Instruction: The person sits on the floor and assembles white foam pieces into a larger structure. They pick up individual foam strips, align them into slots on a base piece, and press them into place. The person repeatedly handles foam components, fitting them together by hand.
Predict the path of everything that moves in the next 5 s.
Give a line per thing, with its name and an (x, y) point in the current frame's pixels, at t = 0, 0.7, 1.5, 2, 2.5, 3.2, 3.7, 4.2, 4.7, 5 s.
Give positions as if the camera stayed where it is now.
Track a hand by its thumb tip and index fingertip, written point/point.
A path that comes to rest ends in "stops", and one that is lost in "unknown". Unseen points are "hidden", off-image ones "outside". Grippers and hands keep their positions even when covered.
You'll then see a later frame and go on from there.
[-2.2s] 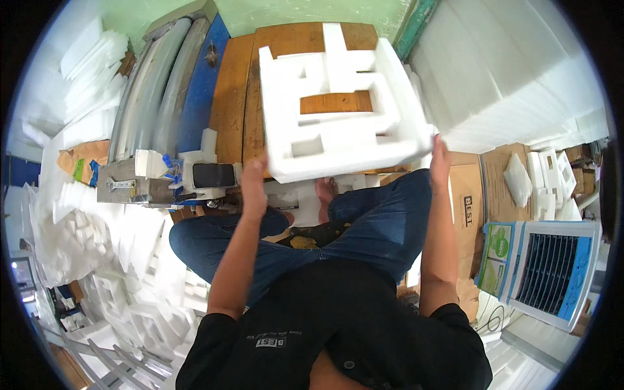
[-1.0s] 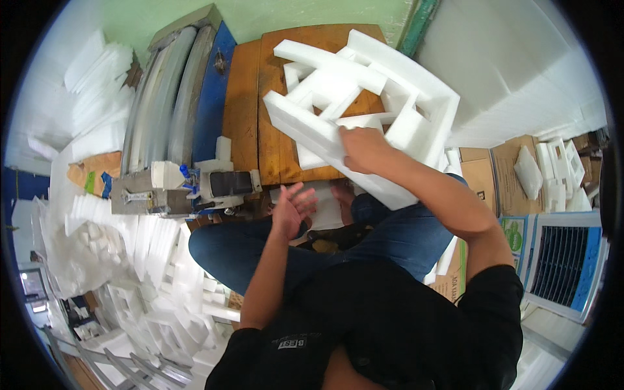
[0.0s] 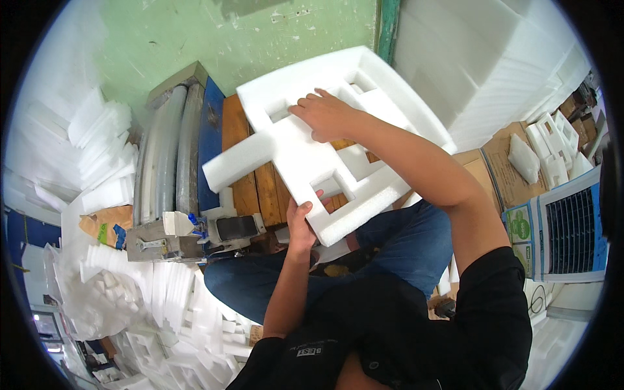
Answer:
white foam frame with cutouts: (343, 151) (299, 122) (291, 136) (256, 149) (254, 160) (262, 142) (262, 146) (259, 138) (259, 136) (266, 133)
long white foam strip: (273, 144) (311, 32) (362, 115) (226, 139) (183, 109) (188, 92) (150, 110) (164, 51) (177, 45) (207, 66)
left hand: (310, 204)/(306, 185) (323, 180)/(306, 168) (323, 188)/(325, 176) (271, 162)/(269, 158) (284, 176)/(279, 163) (292, 178)/(289, 167) (291, 180)/(288, 169) (289, 184)/(288, 172) (293, 187)/(291, 173) (295, 190)/(294, 176)
right hand: (322, 138)/(295, 112) (366, 80)/(375, 26) (371, 158)/(380, 129) (268, 145)/(243, 125) (213, 114)/(193, 100) (211, 87)/(193, 81) (157, 106)/(145, 101) (170, 72)/(171, 67) (189, 68)/(190, 62) (227, 56)/(222, 48)

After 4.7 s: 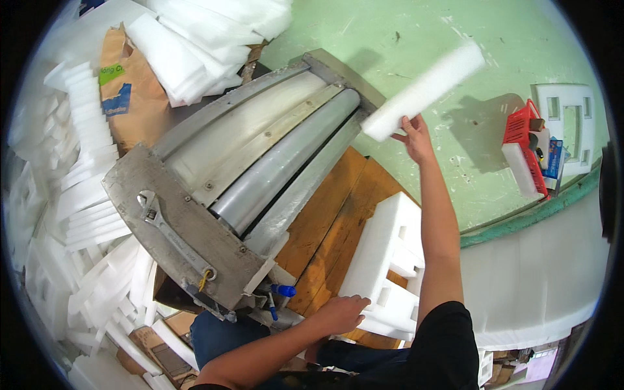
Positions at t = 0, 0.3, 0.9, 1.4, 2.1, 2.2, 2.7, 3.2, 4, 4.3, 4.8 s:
white foam frame with cutouts: (392, 263) (397, 266) (389, 263) (371, 270) (378, 265) (374, 267) (376, 266) (395, 268) (411, 335) (411, 335) (403, 263)
long white foam strip: (425, 90) (395, 123) (361, 106) (319, 65) (400, 67) (380, 52) (381, 63) (397, 92) (428, 285) (449, 266) (437, 139)
left hand: (362, 318)/(366, 303) (359, 319)/(364, 305) (358, 321)/(363, 307) (351, 317)/(356, 304) (351, 321)/(356, 308) (348, 318)/(352, 305) (346, 320)/(351, 307) (353, 312)/(358, 297) (370, 240)/(387, 235) (389, 252)/(395, 242) (374, 269)/(350, 248)
right hand: (404, 118)/(403, 109) (419, 147)/(421, 135) (384, 128)/(387, 117) (333, 76)/(341, 69) (371, 86)/(382, 86) (357, 75)/(369, 75) (367, 79)/(377, 79) (407, 97)/(392, 94) (447, 309)/(441, 303) (456, 294)/(450, 287) (402, 143)/(403, 137)

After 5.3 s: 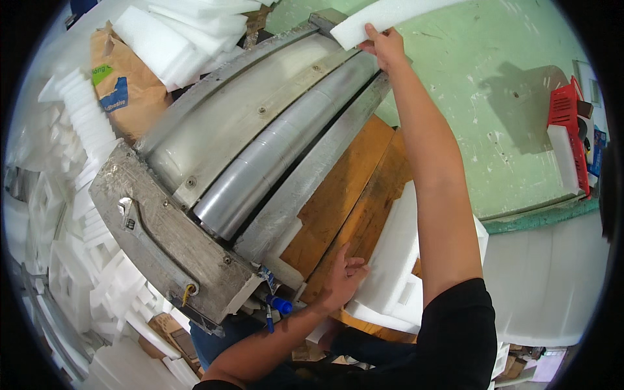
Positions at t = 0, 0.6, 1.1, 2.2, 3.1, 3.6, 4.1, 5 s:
white foam frame with cutouts: (408, 249) (405, 257) (447, 284) (444, 318) (435, 315) (434, 315) (438, 324) (432, 328)
long white foam strip: (395, 12) (399, 12) (538, 163) (413, 308) (410, 305) (411, 303) (414, 304) (409, 302)
left hand: (368, 268)/(349, 245) (367, 272)/(355, 250) (388, 293)/(380, 264) (390, 272)/(382, 254) (390, 266)/(384, 246) (391, 268)/(385, 248) (404, 294)/(399, 263) (393, 287)/(383, 258)
right hand: (371, 28)/(376, 27) (372, 18)/(366, 21) (541, 180)/(525, 168) (436, 336)/(438, 323) (443, 325)/(437, 313) (443, 321)/(438, 309) (440, 316)/(435, 305) (434, 316)/(430, 301)

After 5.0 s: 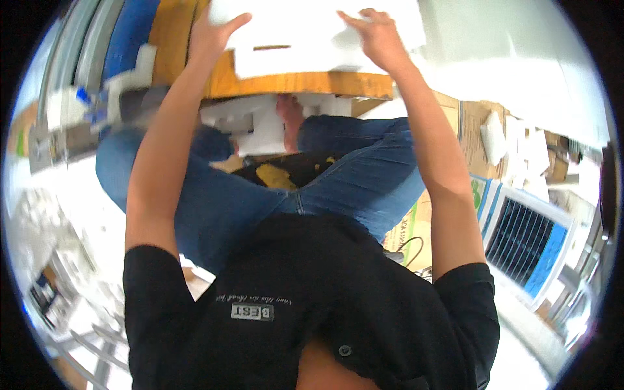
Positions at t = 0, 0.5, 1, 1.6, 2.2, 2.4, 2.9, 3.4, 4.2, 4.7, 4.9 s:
white foam frame with cutouts: (317, 12) outside outside outside outside outside outside (310, 3) outside (331, 2) outside
long white foam strip: (302, 24) (334, 32) (322, 30) (319, 29) (318, 30) (309, 26) (317, 25) (302, 18) (309, 21) (299, 28) (298, 22)
left hand: (248, 17)/(226, 7) (346, 32)/outside (368, 35)/(365, 16) (366, 36)/(364, 17) (374, 40)/(375, 21) (380, 40)/(379, 22) outside (249, 11)/(196, 19) (254, 12)/(209, 19) (256, 9)/(214, 14) (256, 5)/(218, 6)
right hand: (369, 31)/(337, 13) (411, 20)/(413, 12) (396, 17)/(399, 11) (405, 19)/(404, 18) (407, 21)/(408, 24) (406, 22)/(408, 23) outside (336, 4)/outside outside outside outside

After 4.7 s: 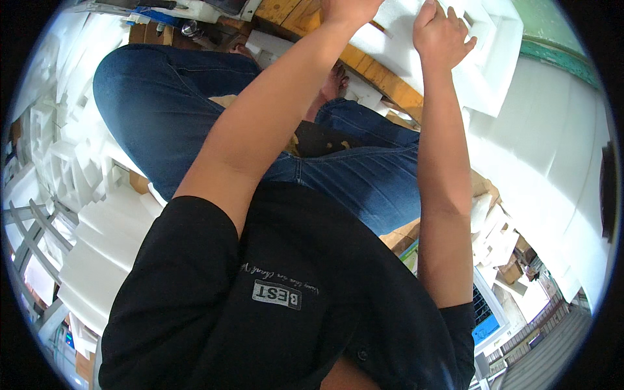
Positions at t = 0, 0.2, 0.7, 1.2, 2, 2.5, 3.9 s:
white foam frame with cutouts: (458, 34) (466, 33) (463, 35) (462, 33) (455, 23) (454, 6) (433, 1)
long white foam strip: (414, 29) (416, 24) (414, 24) (423, 25) (415, 18) (428, 32) (394, 32)
right hand: (431, 3)/(439, 4) (431, 4)/(438, 5) (434, 1)/(437, 5) (442, 10)/(450, 12) (438, 8)/(445, 10) (431, 0)/(433, 3) (509, 108)/(498, 80)

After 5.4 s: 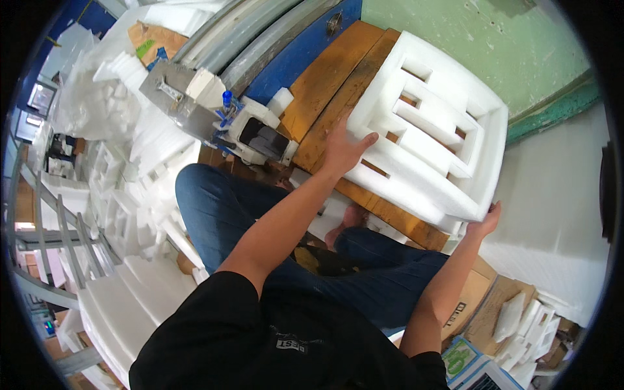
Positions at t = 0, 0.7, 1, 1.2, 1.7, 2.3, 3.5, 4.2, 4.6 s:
right hand: (500, 202)/(488, 194) (472, 198)/(480, 202) (474, 198)/(482, 203) (477, 200)/(484, 202) (474, 201)/(483, 203) (463, 198)/(476, 204) (467, 200)/(484, 210) (473, 201)/(484, 209) (477, 202)/(483, 208)

